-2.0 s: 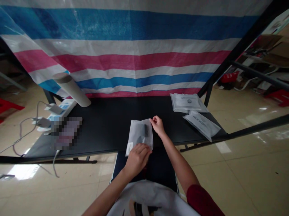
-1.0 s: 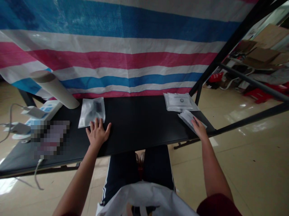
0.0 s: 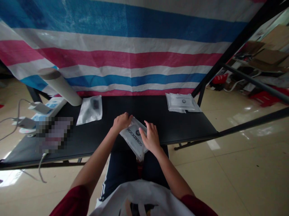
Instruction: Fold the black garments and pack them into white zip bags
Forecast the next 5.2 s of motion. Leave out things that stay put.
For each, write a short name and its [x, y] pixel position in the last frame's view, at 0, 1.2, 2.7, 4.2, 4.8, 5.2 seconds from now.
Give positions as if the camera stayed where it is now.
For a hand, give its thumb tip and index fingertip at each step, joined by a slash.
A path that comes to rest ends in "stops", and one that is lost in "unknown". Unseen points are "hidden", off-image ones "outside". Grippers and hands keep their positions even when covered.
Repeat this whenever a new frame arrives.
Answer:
white zip bag: [136, 137] [136, 132] [137, 131] hidden hidden hidden
left hand: [132, 115]/[129, 117] [138, 118]/[137, 113] [133, 131]/[127, 117] [133, 130]/[131, 125] [121, 129]/[120, 125] [129, 130]/[125, 118]
right hand: [140, 129]/[143, 121] [150, 131]/[148, 131] [152, 119]/[151, 122] [152, 123]/[151, 123] [147, 129]/[150, 119] [147, 129]/[150, 118]

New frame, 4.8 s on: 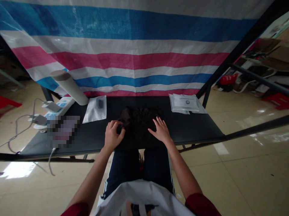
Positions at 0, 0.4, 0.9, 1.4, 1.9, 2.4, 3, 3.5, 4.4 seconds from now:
left hand: [124, 128]/[123, 124] [131, 129]/[128, 118] [126, 127]/[124, 118] [116, 128]/[114, 120] stops
right hand: [149, 129]/[153, 119] [149, 129]/[153, 119] [163, 123]/[164, 117] [199, 123]/[208, 122] [203, 121]/[215, 123] stops

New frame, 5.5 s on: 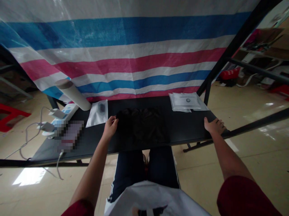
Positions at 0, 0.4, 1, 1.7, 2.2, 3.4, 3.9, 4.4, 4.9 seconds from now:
left hand: [120, 119]/[119, 120] [138, 114]/[138, 109] [137, 151]/[140, 137] [129, 139]/[132, 137] [130, 129]/[128, 130] [132, 121]/[132, 118] [136, 124]/[135, 125] [132, 126]/[128, 125] [132, 128]/[130, 125]
right hand: [206, 118]/[218, 119] [206, 118]/[219, 119] [178, 132]/[177, 120] [164, 138]/[161, 136] [161, 123]/[162, 125] [136, 129]/[137, 124] [137, 125]/[136, 125] [157, 123]/[161, 115] [159, 123]/[157, 122]

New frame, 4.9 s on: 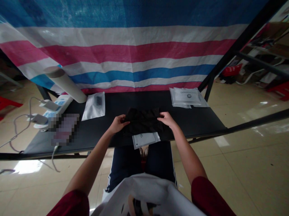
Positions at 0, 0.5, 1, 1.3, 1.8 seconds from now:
white zip bag: [145, 134] [145, 134] [143, 136] [141, 127] [141, 126]
black garment: [143, 121] [143, 125] [143, 133] [142, 126] [142, 125]
left hand: [130, 123]/[129, 120] [126, 128]/[130, 120] [128, 143]/[131, 136] [123, 133]/[128, 130] [127, 127]/[125, 121]
right hand: [158, 119]/[156, 118] [161, 126]/[156, 123] [160, 137]/[156, 135] [160, 130]/[156, 130] [160, 126]/[162, 119]

